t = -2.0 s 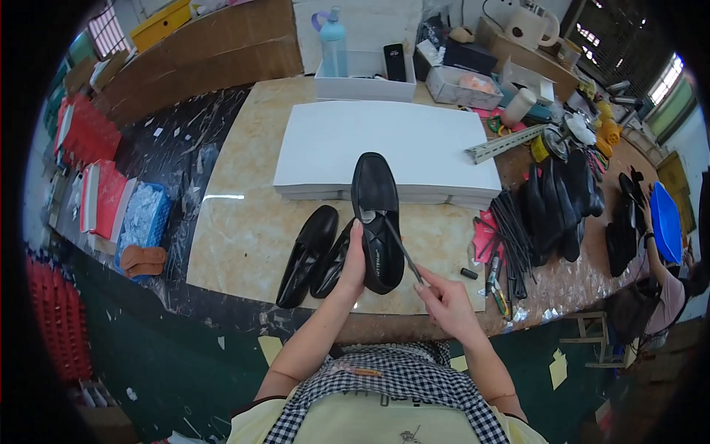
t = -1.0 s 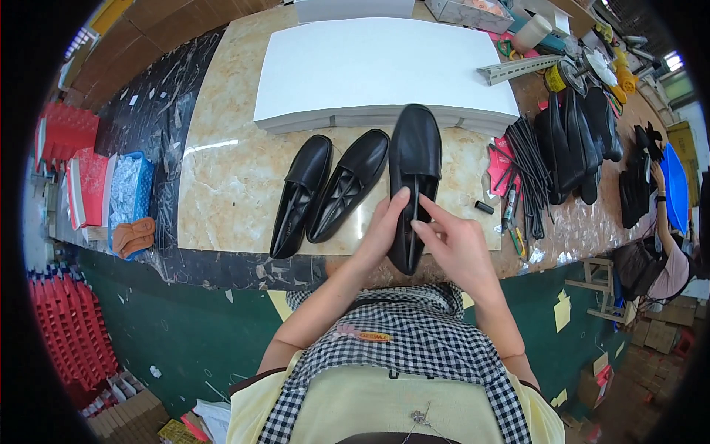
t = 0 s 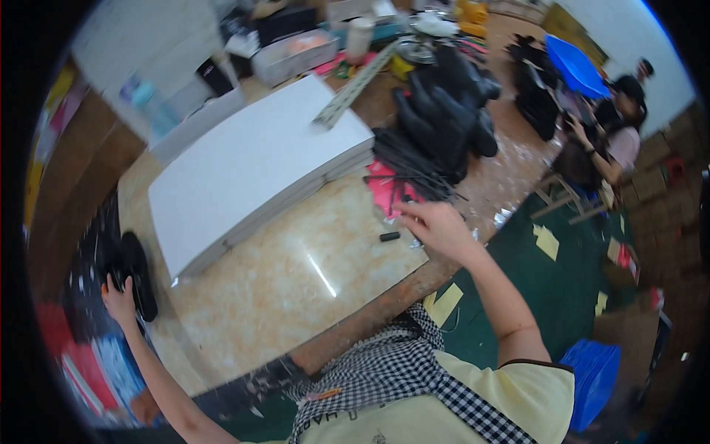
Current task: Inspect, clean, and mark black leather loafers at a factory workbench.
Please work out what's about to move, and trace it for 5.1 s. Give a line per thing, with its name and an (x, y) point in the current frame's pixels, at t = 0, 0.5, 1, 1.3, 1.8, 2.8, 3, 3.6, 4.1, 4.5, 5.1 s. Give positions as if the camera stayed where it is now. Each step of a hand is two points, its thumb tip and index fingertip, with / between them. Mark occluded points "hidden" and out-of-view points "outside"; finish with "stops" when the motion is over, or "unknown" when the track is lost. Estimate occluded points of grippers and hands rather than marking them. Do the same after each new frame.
black leather loafer: hidden (432, 104) (284, 267) (275, 281) (262, 298) stops
black leather loafer: hidden (419, 123) (313, 254) (299, 269) stops
black leather loafer: hidden hidden (446, 124) (369, 205) (347, 256) stops
grey and black marker pen: (423, 218) (423, 218) (423, 218) (423, 218) (423, 218) (424, 220) (448, 204) (295, 257) (303, 244) (293, 255) (353, 223)
left hand: (125, 281)/(106, 274) (382, 221)/(374, 189) (283, 278)/(278, 267) (263, 301)/(248, 283) (212, 278)/(207, 269) (356, 313)/(343, 280) (327, 295)/(305, 262) (343, 293)/(317, 265) (343, 291)/(314, 261) (341, 291)/(312, 262) (386, 292)/(362, 259)
right hand: (406, 221)/(400, 208) (442, 137)/(451, 127) (457, 147)/(464, 134) (375, 262)/(380, 254) (383, 270)/(377, 247) (423, 206)/(435, 202) (434, 207)/(440, 201) (289, 255)/(282, 242) (299, 243)/(295, 231) (290, 250)/(284, 238) (346, 223)/(343, 213)

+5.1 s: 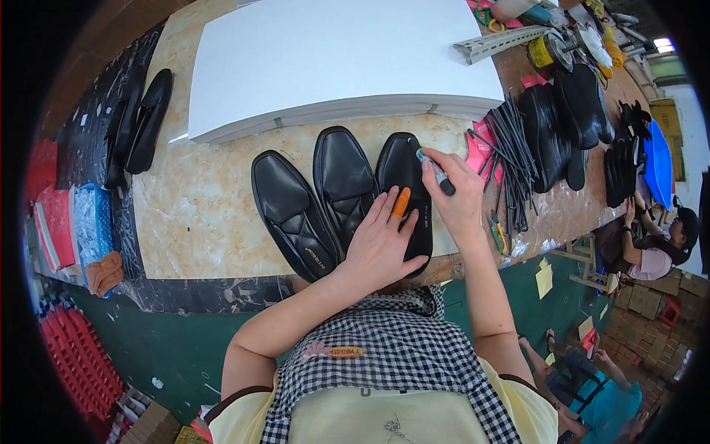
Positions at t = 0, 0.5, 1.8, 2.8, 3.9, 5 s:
black leather loafer: (347, 191) (347, 191) (347, 191) (347, 191) (347, 191) (358, 201)
grey and black marker pen: (435, 171) (420, 174) hidden (490, 205) stops
white stuffing paper sheet: hidden hidden (416, 162) (398, 205) hidden (409, 192)
white stuffing paper sheet: hidden hidden hidden hidden (414, 232) (365, 240)
left hand: (424, 257)/(415, 209) (424, 256)/(415, 210) (449, 257)/(453, 235) (394, 185)/(409, 141) (390, 282)/(402, 262) (345, 210)/(340, 141)
right hand: (425, 166)/(427, 153) (414, 168)/(416, 154) (481, 195)/(460, 178) (406, 198)/(406, 180) (410, 217)/(387, 200) (385, 238)/(359, 225)

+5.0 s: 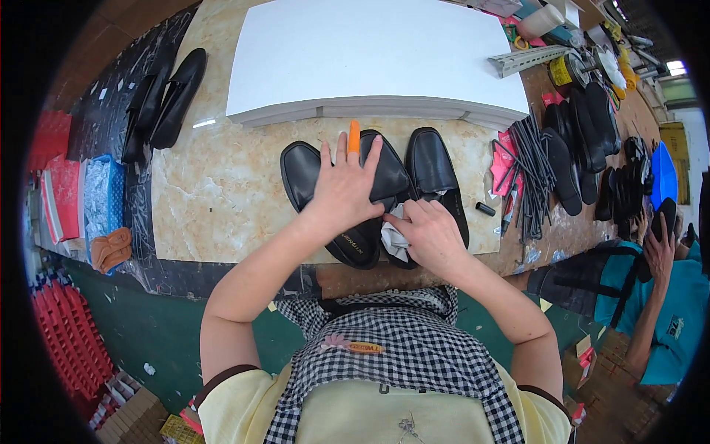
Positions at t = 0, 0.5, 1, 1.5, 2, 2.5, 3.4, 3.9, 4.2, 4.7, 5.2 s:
black leather loafer: (322, 204) (322, 204) (322, 204) (322, 204) (322, 204) (333, 198) (322, 195) (332, 160) (334, 153) (338, 165) (308, 197)
thin black plastic rod: hidden hidden hidden hidden hidden hidden hidden (429, 198) (381, 188) (371, 188) hidden
white stuffing paper sheet: (396, 233) (385, 209) (398, 193) stops
white stuffing paper sheet: hidden hidden hidden (443, 156) (361, 221) (325, 210) (300, 197) (308, 156) (311, 157) (313, 172) hidden
left hand: (374, 204)/(377, 136) (374, 197)/(372, 133) (397, 189)/(409, 122) (463, 237)/(457, 227) (354, 194)/(340, 152) (317, 192)/(304, 142) (300, 215)/(281, 186) (282, 178)/(334, 161) (278, 182)/(331, 162) (285, 200)/(337, 174) (269, 210)/(313, 204)
right hand: (412, 234)/(389, 219) (393, 219)/(387, 194) (411, 182)/(413, 136) (496, 201)/(483, 179) (368, 241)/(353, 179) (333, 198)/(327, 185) (519, 181)/(528, 181) (464, 232)/(465, 207) (401, 238)/(392, 207) (385, 218)/(384, 199) (472, 193)/(469, 174)

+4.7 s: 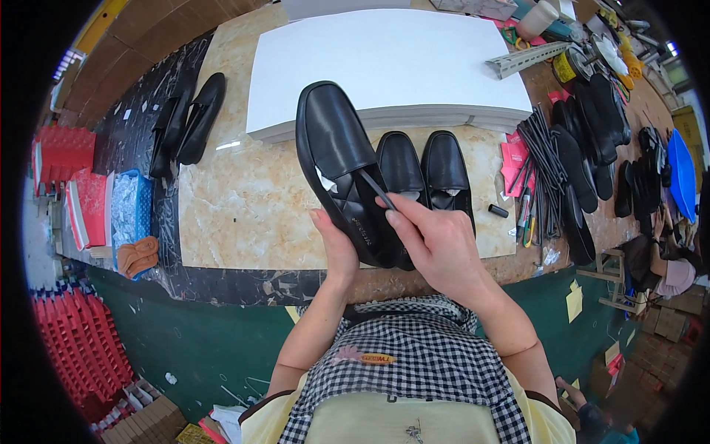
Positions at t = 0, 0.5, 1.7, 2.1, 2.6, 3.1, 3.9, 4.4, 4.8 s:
black leather loafer: (347, 172) (321, 205) (268, 215) stops
black leather loafer: (403, 186) (403, 186) (363, 164) (374, 175) (309, 210) stops
black leather loafer: (448, 189) (448, 189) (448, 189) (448, 189) (448, 189) (418, 192) (361, 160) (377, 180) (401, 212)
thin black plastic rod: hidden hidden hidden hidden hidden (553, 150) (404, 196) (404, 184) hidden
white stuffing paper sheet: (450, 193) (450, 193) (450, 193) (450, 193) (450, 193) (423, 189) (361, 156) hidden hidden
white stuffing paper sheet: (408, 196) (408, 196) (372, 176) hidden hidden hidden hidden hidden hidden
left hand: (303, 207)/(351, 184) (289, 219)/(331, 214) (328, 187)/(361, 171) (340, 203)/(378, 189) (410, 206)/(399, 168) (382, 193)/(416, 201) (317, 178)/(356, 163) (359, 205)/(385, 188) (381, 226)/(375, 199)
right hand: (392, 218)/(391, 201) (480, 193)/(476, 175) (410, 235)/(405, 209) (394, 209)/(396, 187) (537, 161)/(544, 157) (553, 174)/(554, 154) (425, 238)/(421, 207) (405, 200)/(404, 183) (457, 214)/(451, 196)

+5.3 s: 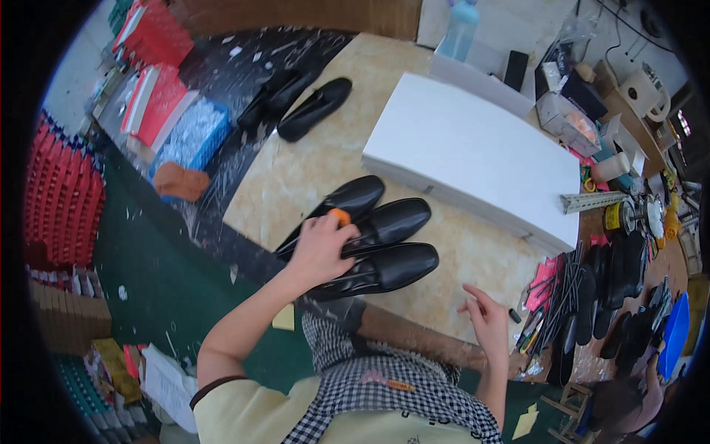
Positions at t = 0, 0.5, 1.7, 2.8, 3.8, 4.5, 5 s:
black leather loafer: (333, 213) hidden (303, 87) (303, 87) (303, 87) hidden hidden
black leather loafer: (375, 230) hidden (316, 98) stops
black leather loafer: (375, 272) hidden (337, 111) stops
black leather loafer: hidden hidden (541, 228) (320, 226) stops
black leather loafer: hidden hidden (549, 244) (394, 259) (409, 254) stops
black leather loafer: hidden hidden (572, 246) (451, 278) stops
black leather loafer: hidden hidden (602, 262) (477, 292) (487, 293) stops
grey and black marker pen: (530, 327) (530, 327) (530, 327) (530, 327) (500, 294) (468, 265) (428, 242)
left hand: (349, 256)/(353, 233) (399, 95)/(410, 76) (521, 285)/(518, 253) (400, 326)/(407, 293) (436, 327)/(450, 296) stops
right hand: (474, 303)/(471, 291) (616, 300)/(621, 293) (533, 310)/(551, 293) (463, 343)/(469, 338) (497, 284)/(501, 279) (456, 252)/(461, 245) (425, 232)/(430, 223)

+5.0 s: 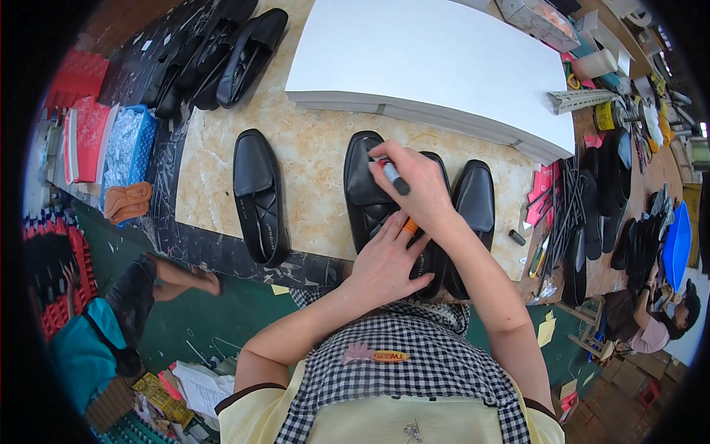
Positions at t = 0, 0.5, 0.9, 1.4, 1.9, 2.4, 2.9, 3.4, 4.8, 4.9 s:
black leather loafer: (472, 225) (472, 225) (472, 225) (472, 225) (473, 214) (472, 206) (464, 208) (478, 203) stops
grey and black marker pen: (390, 174) (542, 232) stops
white stuffing paper sheet: hidden hidden (449, 61) (495, 293) (532, 229) (478, 218) hidden hidden hidden hidden
white stuffing paper sheet: hidden hidden hidden hidden hidden hidden hidden (470, 68) (457, 215) (426, 233)
left hand: (429, 275)/(427, 233) (403, 290)/(411, 264) (457, 68)/(457, 38) (512, 303)/(510, 285) (480, 224)/(500, 182) (462, 195)/(485, 158) (460, 204)/(486, 161) (448, 80)/(462, 43) (391, 192)/(435, 146) (391, 194)/(434, 149)
right hand: (381, 165)/(386, 153) (553, 251)/(557, 223) (484, 238)/(496, 211) (522, 244)/(529, 209) (517, 238)/(527, 217) (482, 232)/(490, 199) (471, 208)/(483, 175) (485, 218)/(501, 189) (457, 232)/(462, 201) (441, 247)/(439, 211)

